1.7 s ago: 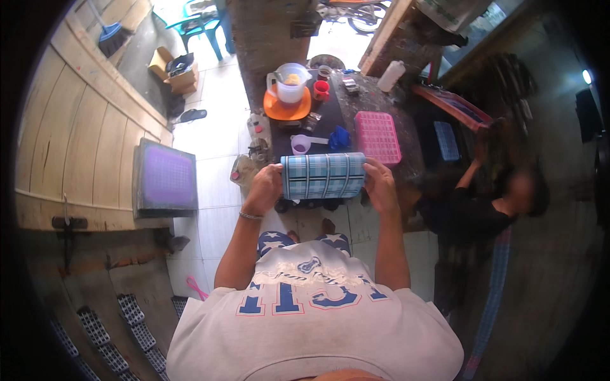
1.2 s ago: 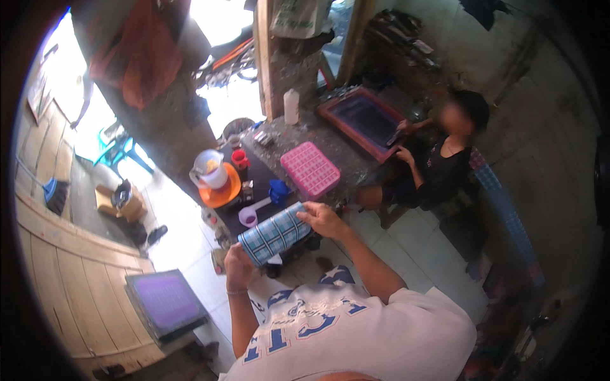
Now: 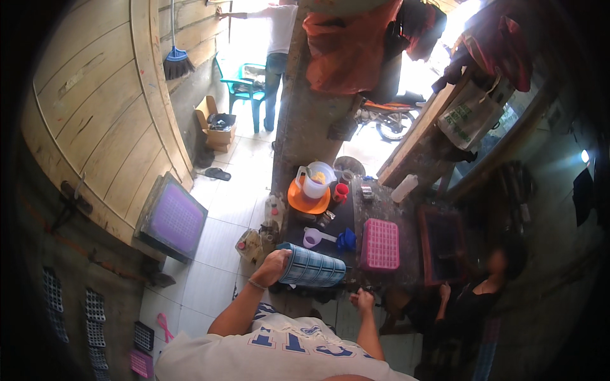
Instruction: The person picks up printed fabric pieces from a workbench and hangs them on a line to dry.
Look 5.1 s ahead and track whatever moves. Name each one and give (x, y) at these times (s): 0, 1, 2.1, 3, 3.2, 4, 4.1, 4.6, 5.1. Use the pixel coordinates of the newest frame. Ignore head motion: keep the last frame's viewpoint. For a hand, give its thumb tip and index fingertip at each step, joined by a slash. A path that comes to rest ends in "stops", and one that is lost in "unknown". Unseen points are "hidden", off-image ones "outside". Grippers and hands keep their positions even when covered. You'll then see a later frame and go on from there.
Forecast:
blue plaid fabric piece: (313, 268) (336, 257) (275, 251) (277, 263) (279, 269) (278, 274) (278, 282) (333, 338) outside
blue plaid fabric piece: (440, 250) (440, 250) (440, 250) (404, 234) (397, 237) (401, 284) (397, 313) outside hidden
left hand: (286, 250)/(290, 255) (306, 241)/(313, 244) (240, 246)/(248, 245) (249, 256)/(260, 253) (247, 258)/(259, 256) (247, 260)/(259, 260) (248, 265)/(258, 265) (318, 320)/(322, 320) outside
right hand: (359, 289)/(356, 291) (361, 329)/(352, 333) (350, 319)/(347, 322) (349, 250)/(346, 253) (346, 251)/(343, 253) (413, 289)/(411, 289) (414, 316)/(413, 313) outside unknown

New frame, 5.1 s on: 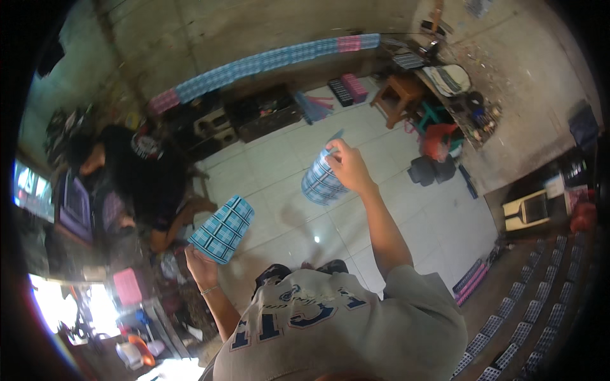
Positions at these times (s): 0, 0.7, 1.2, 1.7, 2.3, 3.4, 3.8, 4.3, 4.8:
blue plaid fabric piece: (223, 230) (330, 95) (347, 70) (348, 58) (360, 58) (378, 36) (381, 38) (402, 36) (397, 46)
blue plaid fabric piece: (324, 177) (420, 129) (424, 75) (403, 34) (383, 43) (381, 51) stops
left hand: (191, 244)/(199, 236) (311, 77)/(314, 77) (334, 55)/(337, 55) (341, 46)/(343, 47) (358, 45)/(357, 48) (371, 27)/(373, 29) (373, 29)/(375, 31) (371, 40)/(373, 44) (371, 42)/(371, 47)
right hand: (330, 158)/(330, 155) (429, 135)/(427, 134) (437, 83)/(435, 83) (414, 37)/(413, 36) (391, 40)/(389, 39) (389, 26)/(384, 25) (392, 30)/(390, 29) (411, 33)/(410, 33) (406, 41)/(404, 40)

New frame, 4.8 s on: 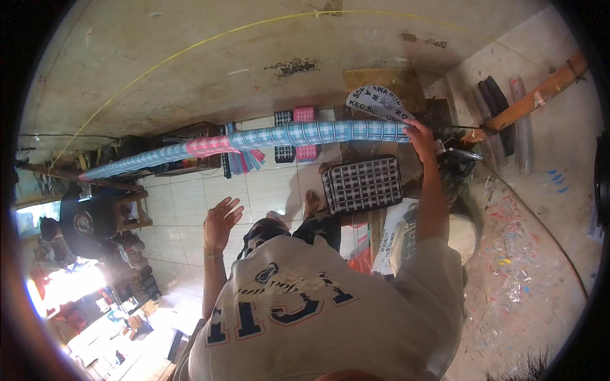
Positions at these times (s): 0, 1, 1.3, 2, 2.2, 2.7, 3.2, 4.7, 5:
blue plaid fabric piece: (379, 131) (370, 114) stops
left hand: (213, 207)/(230, 199) (211, 241)/(220, 237) (232, 276)/(231, 275) (203, 292)/(208, 289) (201, 298)/(206, 295) (177, 293)/(181, 292) (154, 324)/(158, 322) (127, 304)/(130, 304) (123, 300)/(126, 299)
right hand: (405, 130)/(405, 122) (401, 148)/(403, 144) (250, 223)/(251, 217) (197, 206)/(202, 206) (161, 220)/(164, 219) (118, 256)/(120, 256) (128, 260)/(130, 260) (130, 297)/(132, 297) (135, 301)/(139, 301)

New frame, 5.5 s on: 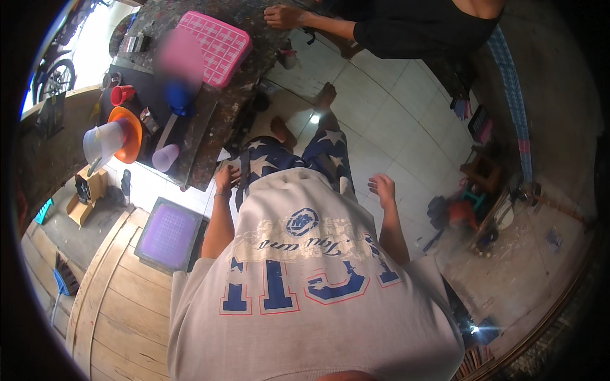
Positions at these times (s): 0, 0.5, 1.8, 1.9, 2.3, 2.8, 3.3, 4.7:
left hand: (229, 165)/(234, 165) (226, 165)/(232, 165) (240, 181)/(244, 180) (238, 175)/(242, 174) (233, 165)/(238, 161) (251, 195)/(248, 196) (240, 187)/(243, 183) (273, 218)/(276, 212)
right hand: (376, 175)/(373, 175) (373, 178)/(371, 176) (362, 107)/(360, 107) (363, 114)/(361, 116) (356, 111)/(353, 113) (324, 81)/(323, 83) (326, 91)/(326, 93) (277, 91)/(277, 93)

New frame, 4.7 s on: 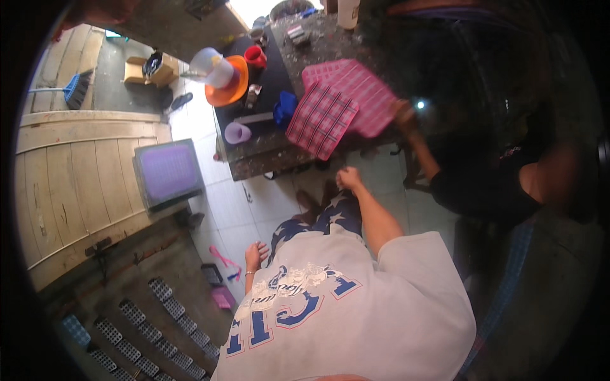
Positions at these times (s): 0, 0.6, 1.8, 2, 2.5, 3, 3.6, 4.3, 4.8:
pink plaid fabric piece: (322, 119) (322, 128) (289, 173) (276, 167) (258, 157) (247, 150) (253, 144) (278, 141) (266, 159)
left hand: (256, 245)/(261, 244) (253, 265)/(255, 263) (246, 161)/(258, 163) (238, 166)/(247, 168) (224, 152)/(236, 156) (217, 143)/(229, 144) (222, 142)/(230, 141) (240, 133)/(254, 138) (228, 158)/(237, 157)
right hand: (340, 173)/(338, 174) (340, 145)/(338, 146) (323, 186)/(325, 185) (308, 180)/(314, 176) (330, 180)/(330, 180) (324, 256)/(322, 255) (346, 224)/(343, 224) (364, 227)/(362, 227) (391, 217)/(389, 217)

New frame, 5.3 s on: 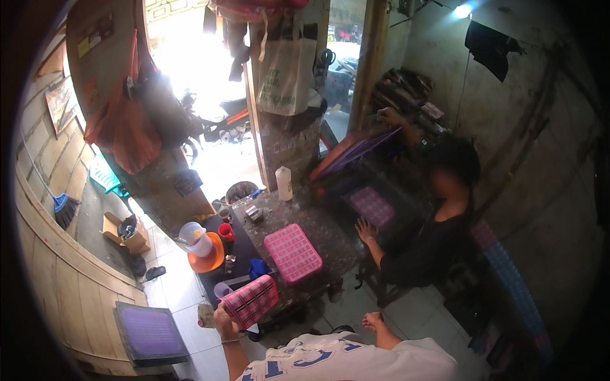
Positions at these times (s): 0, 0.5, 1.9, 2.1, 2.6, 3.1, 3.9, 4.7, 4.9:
pink plaid fabric piece: (250, 301) (246, 302) (266, 310) (285, 314) (267, 323) (275, 319) (258, 312) (247, 297) (244, 296)
left hand: (223, 300)/(228, 299) (224, 298)/(232, 296) (240, 304)/(250, 303) (256, 309)/(267, 308) (238, 323)/(246, 320) (246, 318)/(254, 314) (232, 313)/(240, 308) (222, 290)/(232, 289) (219, 288)/(228, 288)
right hand: (366, 316)/(365, 318) (358, 349)/(356, 351) (371, 352)/(368, 354) (386, 352)/(384, 353) (372, 347)/(371, 348) (374, 337)/(373, 338) (371, 332)/(369, 333) (350, 353)/(349, 354) (348, 346)/(347, 347)

